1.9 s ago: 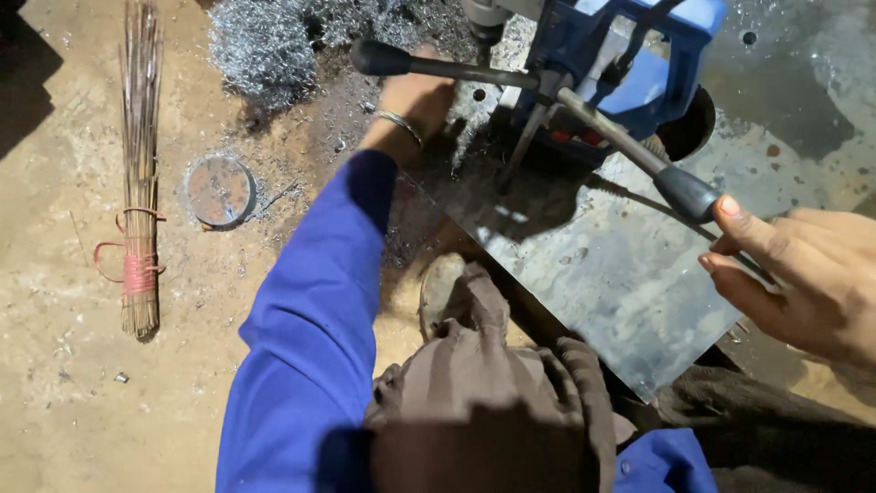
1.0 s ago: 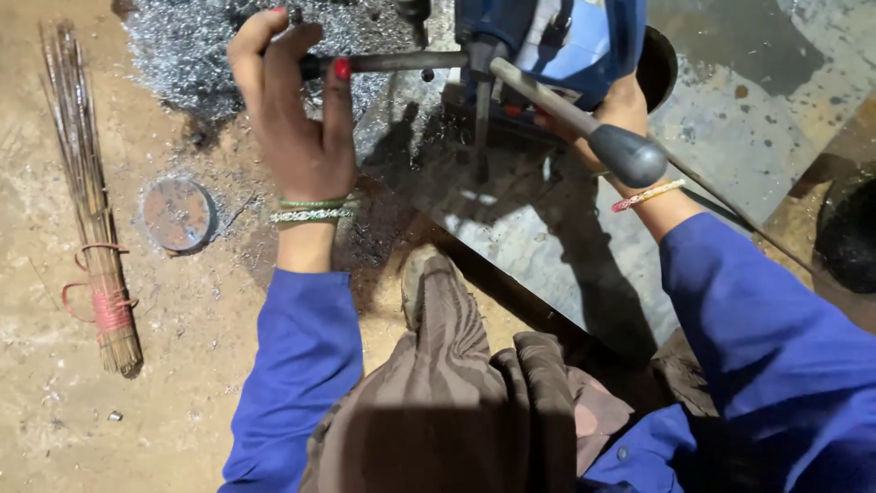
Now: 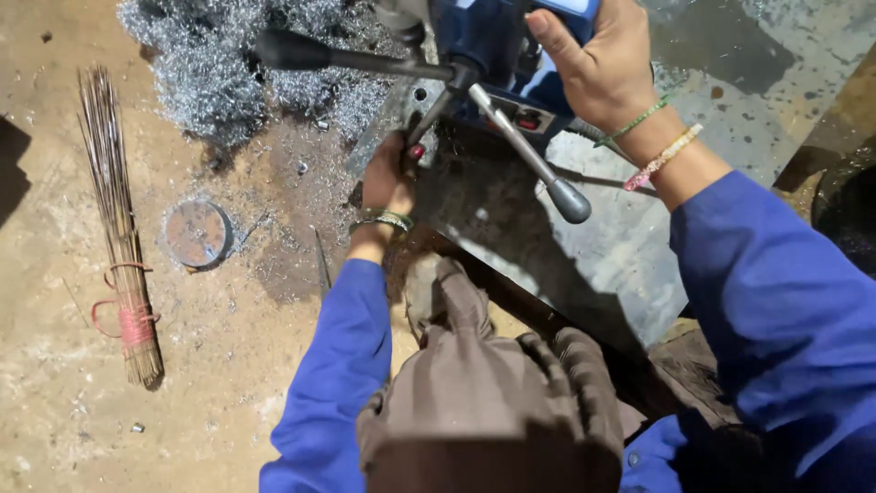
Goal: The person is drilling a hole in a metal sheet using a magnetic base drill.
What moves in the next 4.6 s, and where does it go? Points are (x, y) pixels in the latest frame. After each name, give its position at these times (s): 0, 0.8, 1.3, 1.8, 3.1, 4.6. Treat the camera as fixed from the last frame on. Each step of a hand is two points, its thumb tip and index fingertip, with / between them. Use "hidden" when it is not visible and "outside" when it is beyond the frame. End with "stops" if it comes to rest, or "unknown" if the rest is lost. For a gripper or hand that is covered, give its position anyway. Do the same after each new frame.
blue and red magnetic base drill: (500, 48) (652, 179) (663, 213) (747, 34) (673, 134) (651, 114)
left hand: (412, 158)/(418, 140) (397, 278)/(389, 263) (246, 447)/(246, 419) unknown
right hand: (540, 18)/(559, 21) (735, 218)/(749, 205) (743, 290)/(750, 262) (788, 40)/(799, 26) (734, 125)/(740, 113) (767, 104)/(765, 118)

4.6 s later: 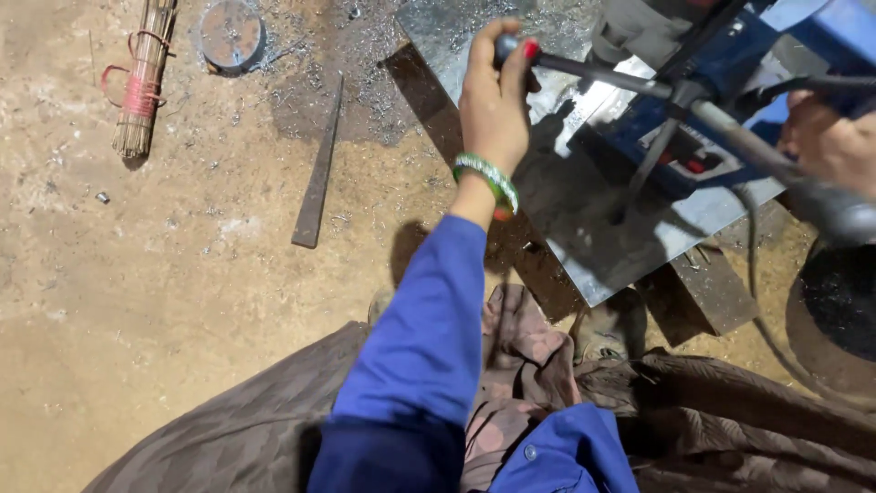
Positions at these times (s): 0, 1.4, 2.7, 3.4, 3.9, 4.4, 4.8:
blue and red magnetic base drill: (712, 75) (723, 82) (722, 81) (730, 80) (720, 71) (746, 53) (756, 48)
left hand: (525, 42)/(517, 21) (541, 116)/(544, 108) (545, 173)/(562, 137) (636, 188)/(639, 166) (693, 186)/(692, 151) (687, 176)/(673, 125) (592, 92)/(599, 88)
right hand: (836, 123)/(829, 140) (778, 93)/(768, 122) (781, 91)/(780, 123) (791, 88)/(783, 110) (789, 95)/(780, 127) (844, 102)/(824, 114) (850, 84)/(838, 96)

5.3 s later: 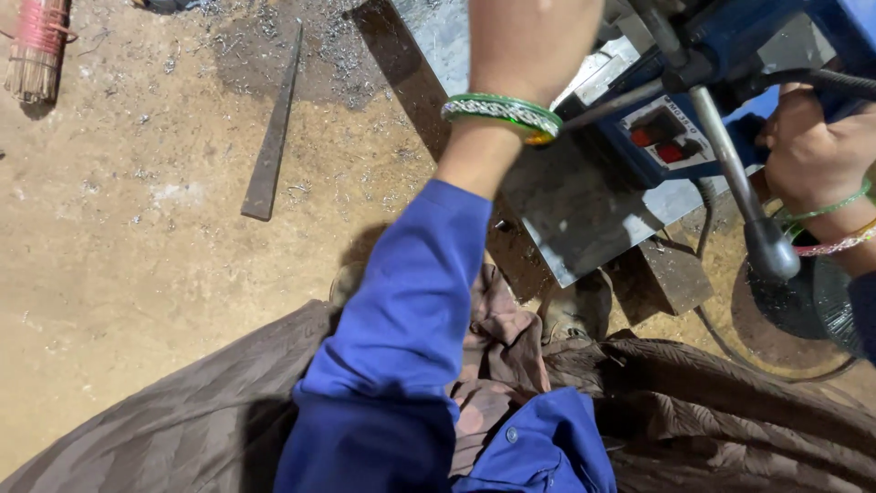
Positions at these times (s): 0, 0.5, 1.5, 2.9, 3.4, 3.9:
blue and red magnetic base drill: (725, 62) (723, 73) (704, 13) (765, 27) (761, 27) (758, 33)
right hand: (793, 104)/(782, 121) (807, 90)/(784, 95) (730, 59)/(722, 74) (774, 109)/(807, 99) (782, 102)/(810, 104) (773, 111)/(807, 101)

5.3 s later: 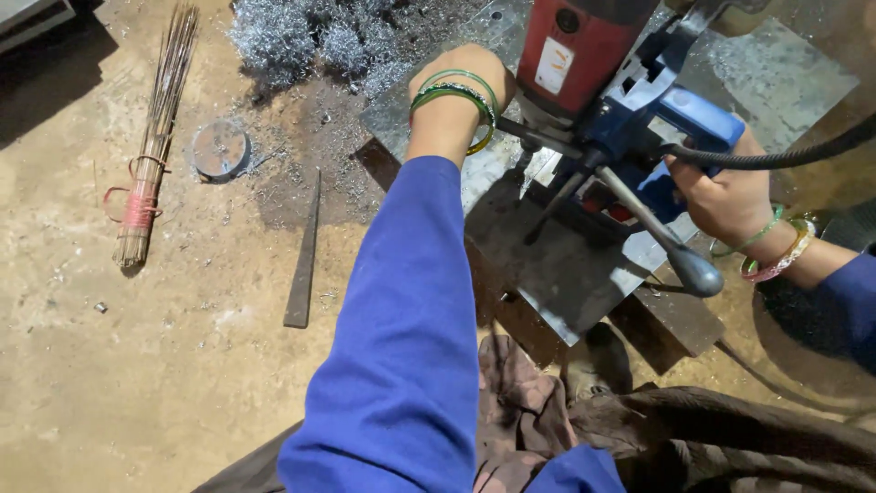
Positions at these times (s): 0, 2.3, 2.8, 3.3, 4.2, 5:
blue and red magnetic base drill: (630, 116) hidden (632, 188) (632, 123) (624, 108) (625, 119)
left hand: (491, 83)/(481, 79) (612, 441)/(616, 440) (609, 179)/(604, 176) unknown

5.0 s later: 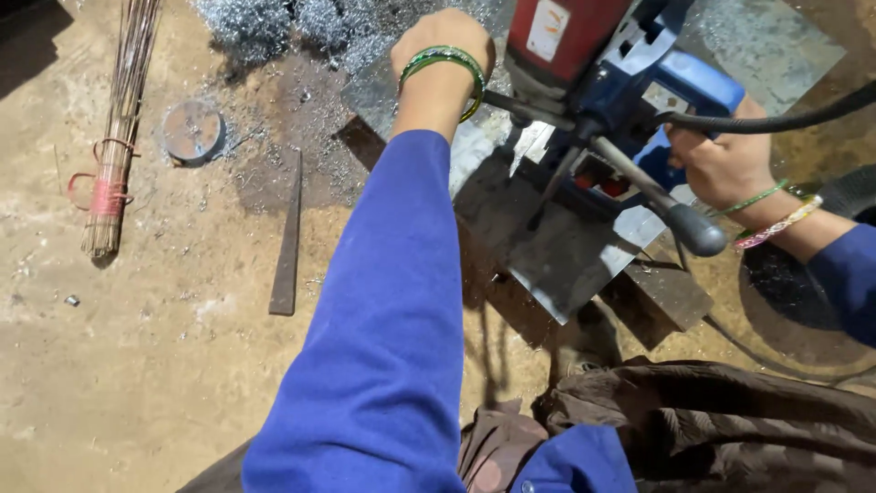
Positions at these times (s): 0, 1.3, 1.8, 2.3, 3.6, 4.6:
left hand: (467, 40)/(460, 44) (470, 51)/(464, 54) (498, 29)/(491, 38) (489, 20)/(475, 35) (465, 20)/(450, 43) (465, 29)/(455, 46)

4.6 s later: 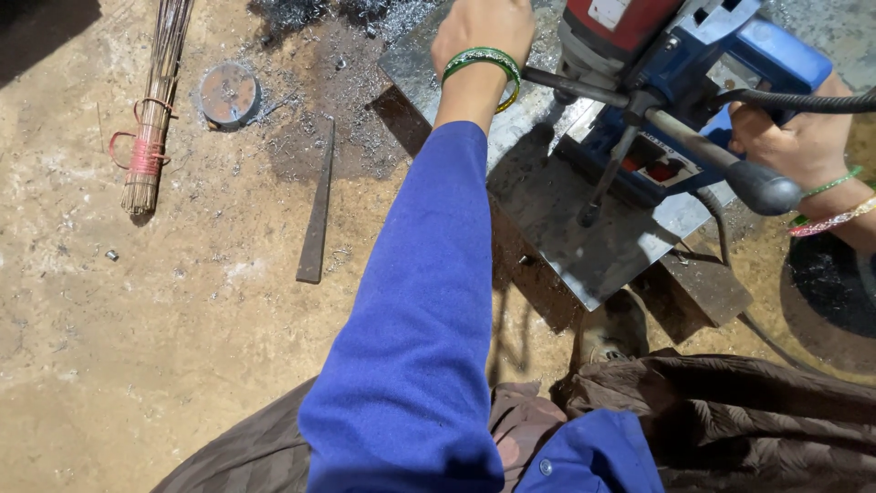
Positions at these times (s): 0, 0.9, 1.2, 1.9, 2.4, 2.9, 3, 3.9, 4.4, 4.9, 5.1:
blue and red magnetic base drill: (677, 66) (687, 48) (689, 58) (687, 73) stops
left hand: outside/(500, 13) (513, 20)/(491, 42) (511, 27)/(493, 48) (513, 27)/(501, 50) (514, 31)/(501, 51) (513, 33)/(502, 54) (513, 34)/(502, 56) (510, 39)/(502, 66) (509, 43)/(503, 67) stops
right hand: (735, 104)/(735, 124) (727, 121)/(752, 98) (731, 120)/(753, 111) (737, 120)/(765, 104) (738, 118)/(764, 101) (739, 119)/(764, 99) (738, 119)/(763, 99) (738, 119)/(767, 95) (739, 121)/(768, 103) (737, 125)/(769, 110) (736, 125)/(765, 96)

